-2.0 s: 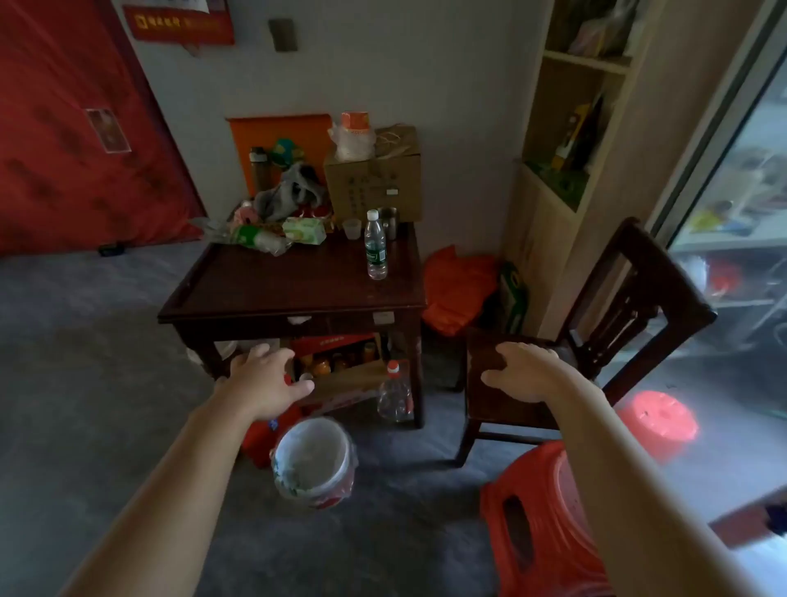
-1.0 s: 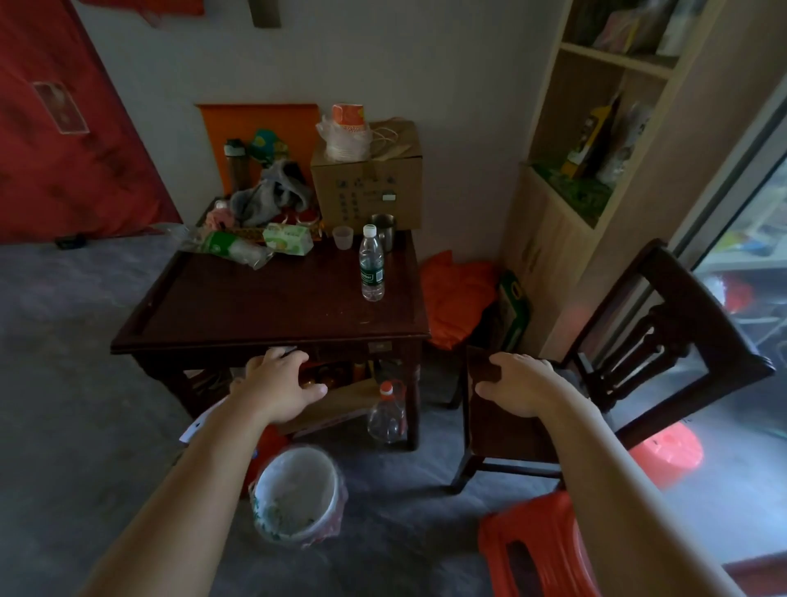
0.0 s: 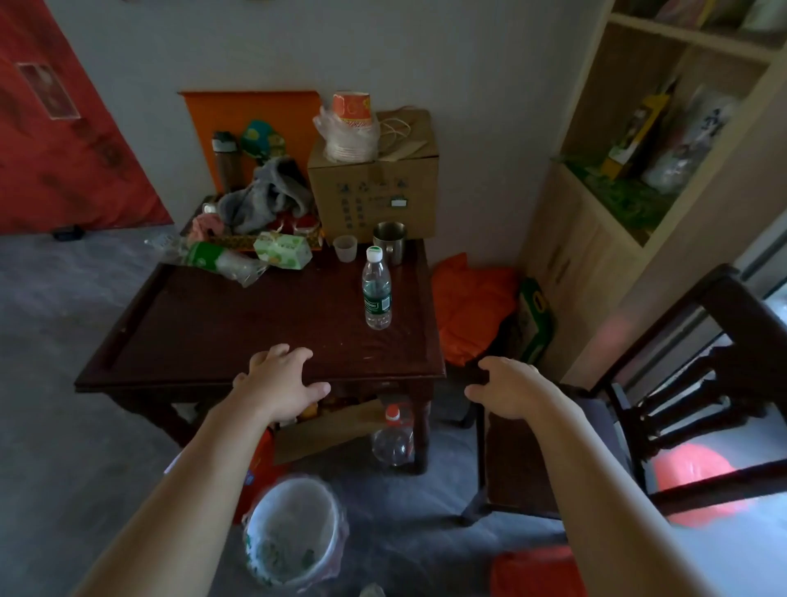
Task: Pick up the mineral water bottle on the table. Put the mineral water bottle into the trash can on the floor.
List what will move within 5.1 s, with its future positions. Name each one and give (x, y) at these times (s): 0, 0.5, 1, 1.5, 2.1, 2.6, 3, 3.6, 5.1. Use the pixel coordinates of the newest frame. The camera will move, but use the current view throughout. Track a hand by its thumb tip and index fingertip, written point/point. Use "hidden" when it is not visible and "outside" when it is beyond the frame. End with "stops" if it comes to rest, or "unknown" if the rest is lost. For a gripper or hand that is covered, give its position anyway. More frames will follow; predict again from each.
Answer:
clear mineral water bottle with green label: (376, 292) (376, 292) (376, 292) (376, 292) (376, 292) (379, 297) (383, 290) (385, 293) (348, 394)
left hand: (328, 380)/(308, 348) (320, 340)/(307, 314) (333, 308)/(316, 291) (354, 284)/(335, 267) (360, 304)/(344, 281) (365, 328)/(350, 301) (363, 335)/(350, 308) (368, 332)/(354, 305) (316, 441)/(306, 388)
right hand: (466, 386)/(480, 366) (442, 352)/(461, 337) (430, 310)/(443, 304) (430, 289)/(436, 286) (381, 304)/(389, 276) (371, 315)/(385, 291) (375, 312)/(384, 284) (377, 315)/(386, 289) (328, 432)/(346, 395)

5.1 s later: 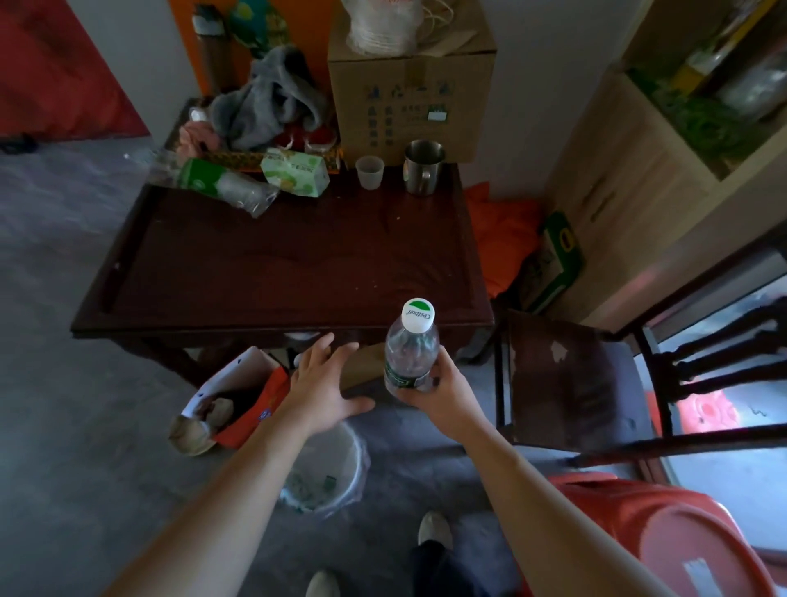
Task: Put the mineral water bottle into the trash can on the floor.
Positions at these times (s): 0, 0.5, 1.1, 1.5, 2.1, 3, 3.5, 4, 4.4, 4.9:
clear mineral water bottle with green label: (412, 350) (334, 416) (321, 436) (311, 437) (312, 436) (316, 444) (320, 447) (322, 450) stops
left hand: (375, 400)/(355, 340) (287, 467)/(277, 394) (273, 485)/(257, 416) (274, 464)/(264, 417) (294, 457)/(285, 424) (298, 455)/(288, 428) (298, 458)/(288, 429) (299, 457)/(286, 432) (285, 461)/(267, 437) (181, 552)/(177, 489)
right hand: (391, 393)/(408, 351) (312, 465)/(331, 425) (301, 493)/(322, 438) (295, 479)/(312, 443) (305, 463)/(312, 441) (311, 473)/(323, 450) (312, 473)/(327, 456) (311, 465)/(331, 451) (312, 474)/(335, 455) outside/(344, 578)

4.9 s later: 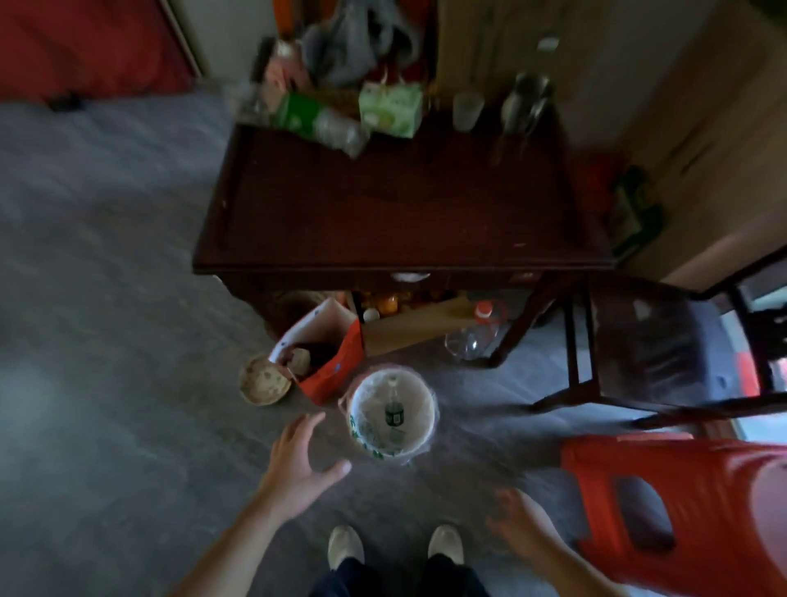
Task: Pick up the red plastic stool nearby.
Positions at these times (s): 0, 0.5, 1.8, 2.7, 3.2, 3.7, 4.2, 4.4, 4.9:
small round red plastic stool with white sticker: (765, 517) (765, 517) (765, 517) (765, 517) (765, 517) (765, 517) (765, 517) (765, 517) (782, 527)
left hand: (354, 463)/(325, 413) (417, 535)/(375, 462) outside outside outside outside outside outside outside/(742, 511)
right hand: (483, 519)/(484, 503) (546, 531)/(551, 484) outside outside outside outside outside outside outside

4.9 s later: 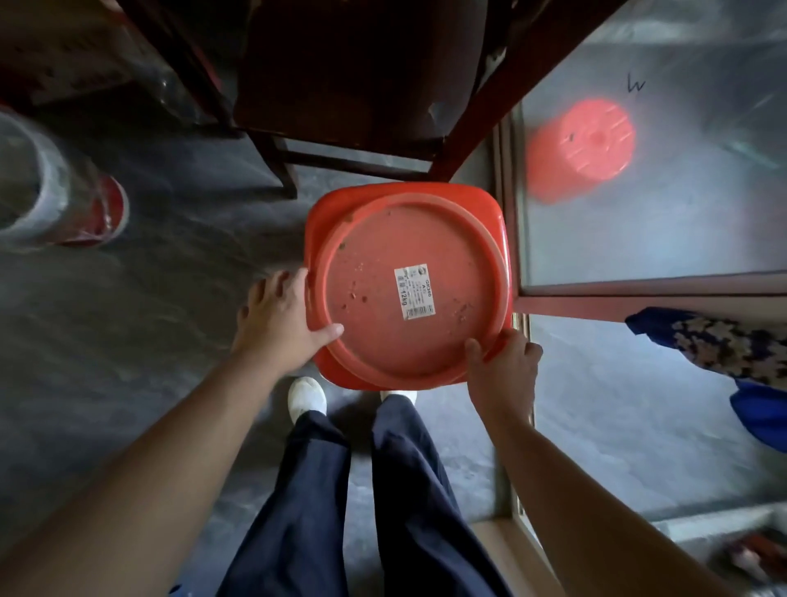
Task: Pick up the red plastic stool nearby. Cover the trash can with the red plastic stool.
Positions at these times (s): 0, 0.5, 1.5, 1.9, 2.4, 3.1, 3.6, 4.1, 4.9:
small round red plastic stool with white sticker: (411, 291) (415, 292) (338, 368) outside outside outside outside outside outside
left hand: (343, 326)/(305, 264) (353, 325)/(304, 260) (59, 495)/outside outside unknown
right hand: (471, 341)/(499, 335) (493, 334)/(498, 339) (400, 440)/(411, 380) outside unknown

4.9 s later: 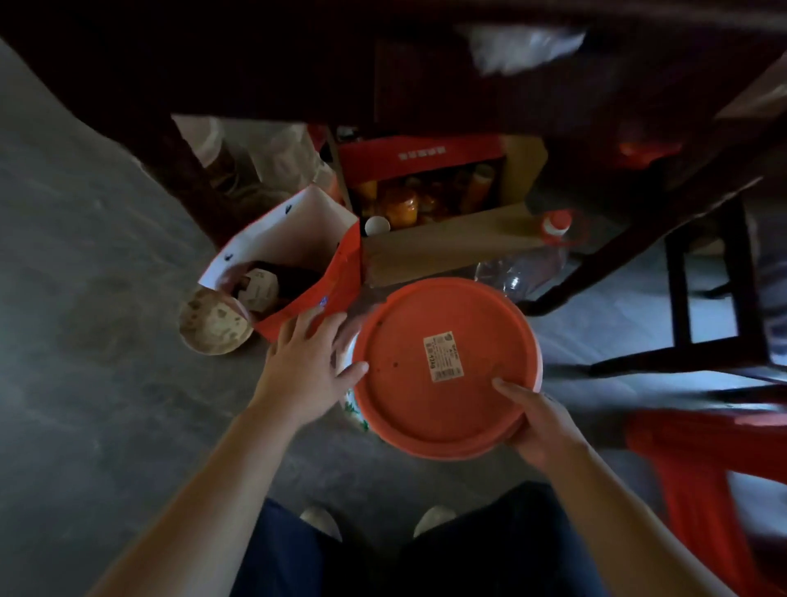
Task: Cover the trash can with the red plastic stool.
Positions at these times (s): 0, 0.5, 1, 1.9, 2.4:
small round red plastic stool with white sticker: (445, 366) (411, 366) (408, 367) (407, 376) (406, 377)
left hand: (367, 366)/(343, 312) (363, 361)/(341, 335) (365, 363)/(338, 339) (363, 364)/(346, 352) (365, 363)/(349, 355)
right hand: (489, 386)/(490, 374) (445, 379)/(442, 368) (439, 382)/(446, 378) (441, 403)/(470, 388) (386, 401)/(387, 344)

